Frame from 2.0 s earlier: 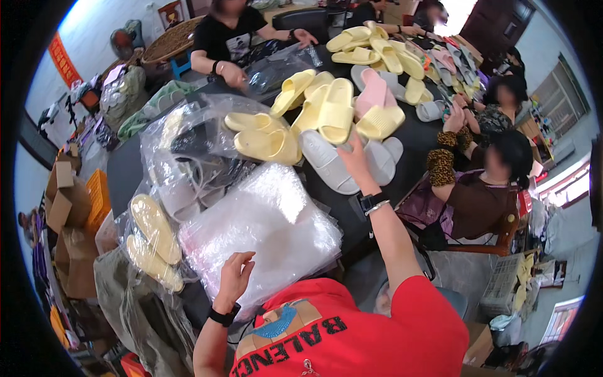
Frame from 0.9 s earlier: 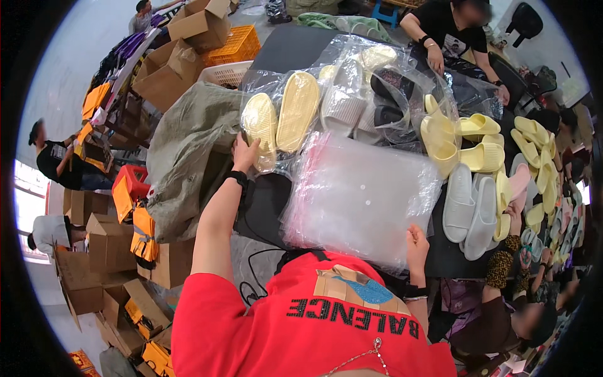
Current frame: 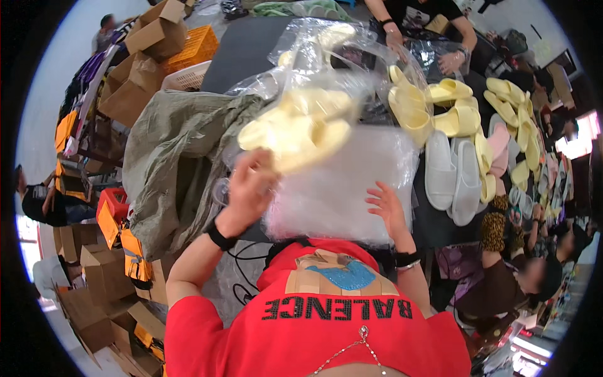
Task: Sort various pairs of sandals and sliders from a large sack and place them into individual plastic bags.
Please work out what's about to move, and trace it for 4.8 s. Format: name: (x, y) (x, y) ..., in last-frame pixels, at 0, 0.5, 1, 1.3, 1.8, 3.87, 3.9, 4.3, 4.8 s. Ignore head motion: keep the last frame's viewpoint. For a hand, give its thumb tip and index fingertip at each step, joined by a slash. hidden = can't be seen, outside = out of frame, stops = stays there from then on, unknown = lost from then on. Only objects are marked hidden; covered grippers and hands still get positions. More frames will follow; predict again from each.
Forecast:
pair of yellow slides: (297, 130) (326, 173) (315, 176) (312, 180) (314, 185) (330, 188) (331, 188) (327, 181) (342, 168)
clear plastic bag: (306, 124) (333, 175) (323, 182) (317, 189) (320, 197) (333, 190) (334, 190) (333, 185) (337, 173)
left hand: (274, 182)/(274, 175) (268, 198)/(268, 196) (271, 210)/(274, 183) (255, 227)/(257, 208) (256, 205)/(261, 199) (327, 191)/(333, 181) (328, 191)/(332, 183) (320, 188)/(325, 178) (339, 173)/(342, 165)
right hand: (387, 191)/(377, 182) (416, 196)/(404, 189) (410, 189)/(404, 185) (381, 205)/(383, 194) (387, 205)/(386, 205) (377, 176)/(375, 178) (377, 176)/(375, 178) (396, 176)/(406, 162) (384, 216)/(390, 206)

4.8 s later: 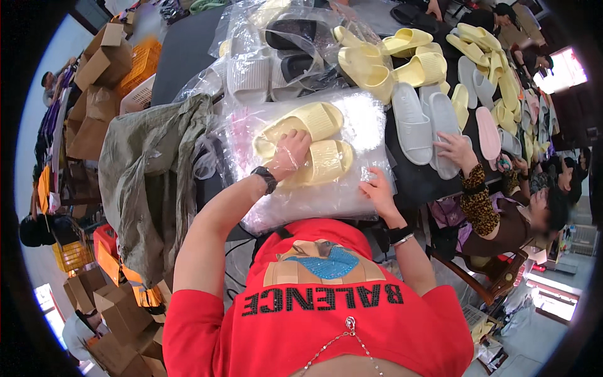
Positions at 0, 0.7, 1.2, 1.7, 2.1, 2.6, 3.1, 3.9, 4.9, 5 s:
pair of yellow slides: (306, 144) (318, 143) (280, 151) (277, 152) (185, 163) (305, 166) (293, 153) (273, 160) (390, 135) (424, 110)
clear plastic bag: (301, 151) (309, 152) (307, 156) (308, 161) (310, 161) (310, 162) hidden hidden hidden hidden
left hand: (304, 150)/(306, 141) (318, 147)/(318, 141) (274, 158)/(277, 146) (271, 157)/(273, 148) (182, 169)/(174, 156) (301, 171)/(302, 164) (282, 161)/(282, 153) (263, 168)/(263, 160) (319, 149)/(325, 141) (305, 152)/(311, 144)
right hand: (362, 184)/(366, 171) (370, 190)/(377, 177) (367, 200)/(373, 187) (361, 154)/(361, 157) (376, 161)/(375, 165) (366, 176)/(365, 162) (345, 196)/(347, 174) (323, 203)/(325, 173) (420, 158)/(424, 145) (454, 139)/(466, 127)

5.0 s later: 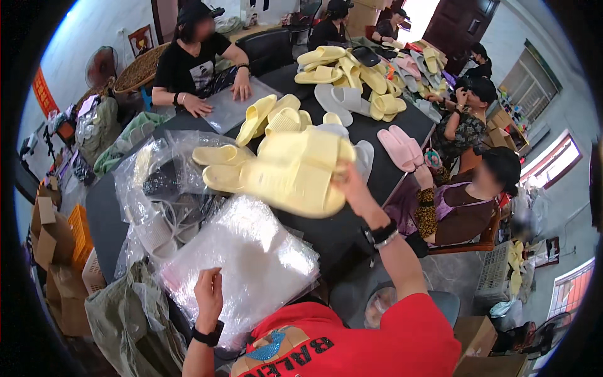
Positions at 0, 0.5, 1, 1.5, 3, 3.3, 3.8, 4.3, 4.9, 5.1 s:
pair of yellow slides: (297, 172) (331, 118) stops
large green woven sack: (132, 325) (132, 325) (132, 325) (132, 325) (132, 325) (132, 325) (132, 325) (132, 325) outside outside
left hand: (220, 277)/(219, 270) (192, 306)/(179, 297) (196, 307)/(192, 304) (209, 307)/(197, 300) (203, 307)/(195, 302) (205, 308)/(191, 303) (208, 305)/(196, 300) (197, 305)/(184, 300) (149, 364)/(135, 353) (115, 361)/(115, 356)
right hand: (330, 182)/(336, 160) (284, 224)/(287, 206) (281, 234)/(289, 218) (278, 245)/(280, 242) (275, 246)/(282, 235) (275, 247)/(281, 236) (282, 245)/(282, 241) (296, 237)/(304, 215) (253, 267)/(250, 255) (240, 273)/(236, 262)

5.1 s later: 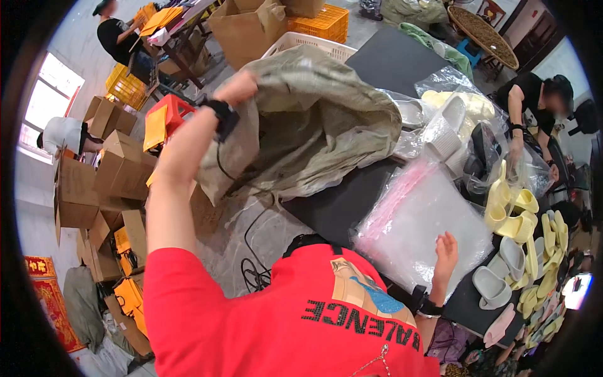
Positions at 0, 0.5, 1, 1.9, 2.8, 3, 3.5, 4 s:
large green woven sack: (297, 127) (268, 122) (258, 123) (321, 119) (311, 117) (309, 115) (278, 122) (285, 134)
left hand: (251, 88)/(257, 88) (172, 95)/(179, 84) (170, 67)/(169, 59) (330, 121)/(330, 117) (322, 130)/(321, 125) (319, 128)/(318, 123) (278, 119)/(276, 111) (242, 111)/(239, 84)
right hand: (441, 241)/(445, 233) (352, 165)/(358, 129) (337, 174)/(344, 140) (301, 185)/(306, 166) (299, 187)/(303, 167) (298, 189)/(300, 169) (302, 183)/(302, 163) (355, 150)/(365, 137)

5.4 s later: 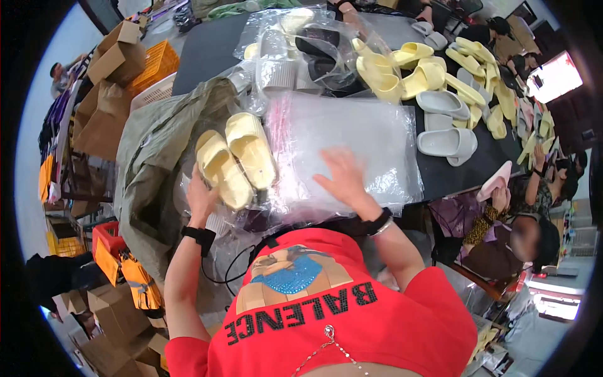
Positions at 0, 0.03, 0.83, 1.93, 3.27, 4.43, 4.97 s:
pair of yellow slides: (236, 160) (237, 160) (338, 129) (340, 150) (292, 146) (323, 142) (359, 135)
clear plastic bag: (237, 170) (238, 170) (326, 132) (331, 158) (339, 153) (348, 154) hidden
bagged pair of grey slides: (212, 219) (213, 219) (204, 178) stops
left hand: (217, 184)/(200, 164) (215, 183)/(199, 165) (275, 79)/(283, 64) (261, 171)/(248, 147) (266, 157)/(266, 152) (290, 153)/(288, 147) (327, 142)/(327, 136)
right hand: (315, 181)/(322, 151) (326, 180)/(336, 151) (398, 141)/(379, 134) (388, 166)/(387, 168) (396, 179)/(397, 174) (391, 183)/(395, 174) (346, 199)/(346, 171)

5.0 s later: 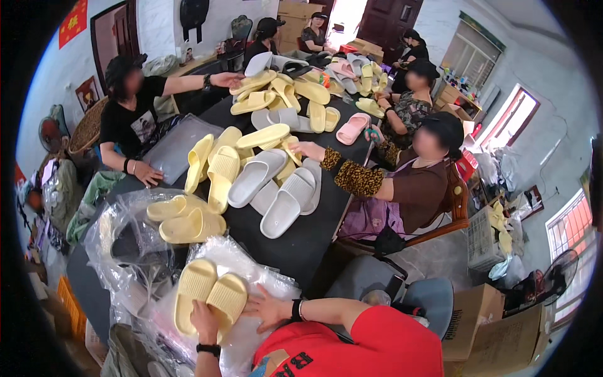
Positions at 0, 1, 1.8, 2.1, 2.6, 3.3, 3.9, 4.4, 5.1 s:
pair of yellow slides: (210, 300) (222, 264) hidden hidden hidden hidden hidden hidden hidden
bagged pair of grey slides: outside outside outside outside outside (172, 371) (143, 360) hidden (220, 314)
left hand: (208, 308)/(203, 304) (222, 305)/(215, 292) outside/(186, 373) outside outside outside outside unknown
right hand: (261, 332)/(240, 314) (260, 261)/(250, 245) (250, 319)/(235, 307) (258, 320)/(241, 310) (260, 319)/(244, 309) (255, 324)/(238, 315) (238, 316)/(231, 308) (245, 325)/(231, 311) (257, 285)/(252, 269)

